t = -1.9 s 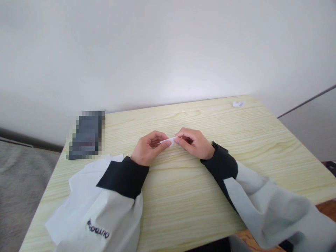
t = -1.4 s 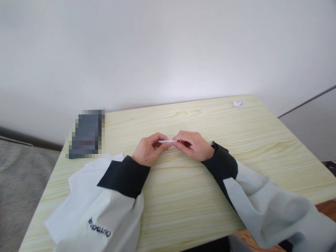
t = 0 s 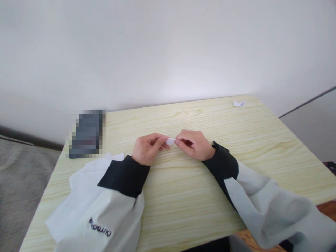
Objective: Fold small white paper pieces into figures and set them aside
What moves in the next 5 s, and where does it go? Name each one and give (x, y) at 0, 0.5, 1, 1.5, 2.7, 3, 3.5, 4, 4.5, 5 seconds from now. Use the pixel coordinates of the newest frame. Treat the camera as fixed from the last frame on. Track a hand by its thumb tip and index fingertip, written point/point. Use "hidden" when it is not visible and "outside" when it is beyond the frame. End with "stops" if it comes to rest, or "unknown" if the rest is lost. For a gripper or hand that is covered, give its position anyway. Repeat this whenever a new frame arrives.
left hand: (169, 137)/(170, 140) (168, 136)/(170, 138) (168, 135)/(169, 139) (171, 138)/(173, 137) (170, 142)/(171, 136) (171, 139)/(170, 133) (171, 136)/(174, 142) (171, 136)/(170, 141) (174, 137)/(171, 137) (173, 140)/(171, 136)
right hand: (176, 143)/(177, 146) (176, 144)/(180, 149) (176, 142)/(178, 145) (173, 146)/(178, 148) (174, 143)/(172, 140) (176, 140)/(176, 142) (175, 141)/(174, 144) (175, 140)/(173, 142) (176, 141)/(172, 142) (175, 140)/(172, 138)

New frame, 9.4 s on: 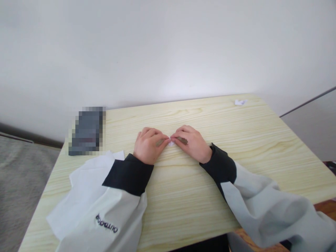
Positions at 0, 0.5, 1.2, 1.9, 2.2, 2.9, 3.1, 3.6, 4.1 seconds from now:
left hand: (170, 139)/(168, 140) (168, 142)/(167, 141) (168, 143)/(168, 139) (168, 142)/(164, 147) (167, 142)/(164, 145) (168, 141)/(168, 136) (167, 141)/(167, 137) (171, 140)/(172, 139) (168, 137)/(169, 139)

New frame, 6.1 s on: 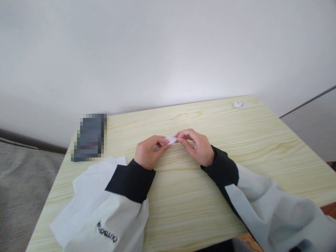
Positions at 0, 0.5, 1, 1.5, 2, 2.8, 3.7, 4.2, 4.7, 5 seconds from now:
left hand: (171, 145)/(168, 144) (171, 147)/(172, 147) (171, 147)/(171, 148) (174, 146)/(169, 145) (172, 144)/(166, 144) (173, 148)/(176, 146) (171, 145)/(173, 145) (171, 144)/(171, 144) (170, 144)/(170, 141) (172, 145)/(170, 144)
right hand: (180, 140)/(178, 140) (177, 146)/(175, 146) (178, 147)/(176, 150) (178, 145)/(177, 147) (176, 144)/(177, 143) (177, 140)/(179, 141) (177, 146)/(175, 145) (178, 144)/(175, 145) stops

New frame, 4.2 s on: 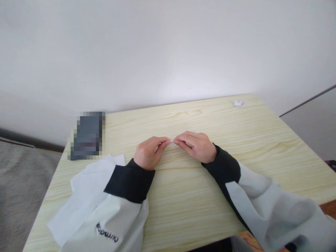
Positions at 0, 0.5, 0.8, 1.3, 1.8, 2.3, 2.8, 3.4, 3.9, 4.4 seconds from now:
left hand: (169, 143)/(170, 143) (168, 143)/(169, 140) (171, 144)/(169, 143) (170, 146)/(170, 140) (171, 145)/(173, 141) (171, 146)/(172, 146) (164, 140)/(166, 139) (166, 140)/(161, 141) (169, 144)/(167, 145) (171, 146)/(171, 147)

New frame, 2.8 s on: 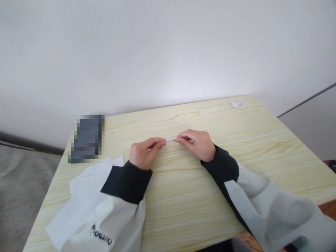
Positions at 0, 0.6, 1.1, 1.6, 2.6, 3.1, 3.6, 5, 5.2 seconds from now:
small folded white paper: (170, 141) (170, 141) (170, 145) (172, 146) (172, 144) (172, 146) stops
left hand: (163, 142)/(165, 141) (165, 142)/(161, 143) (169, 146)/(166, 147) (170, 148)/(170, 148) (167, 146)/(169, 147) (168, 145)/(168, 147) (169, 148)/(169, 149) stops
right hand: (176, 141)/(177, 141) (176, 139)/(176, 141) (174, 144)/(174, 146) (174, 147)/(174, 149) (178, 143)/(177, 145) (175, 146)/(175, 147) (179, 148)/(177, 148) (174, 149)/(173, 148) (174, 150)/(173, 148)

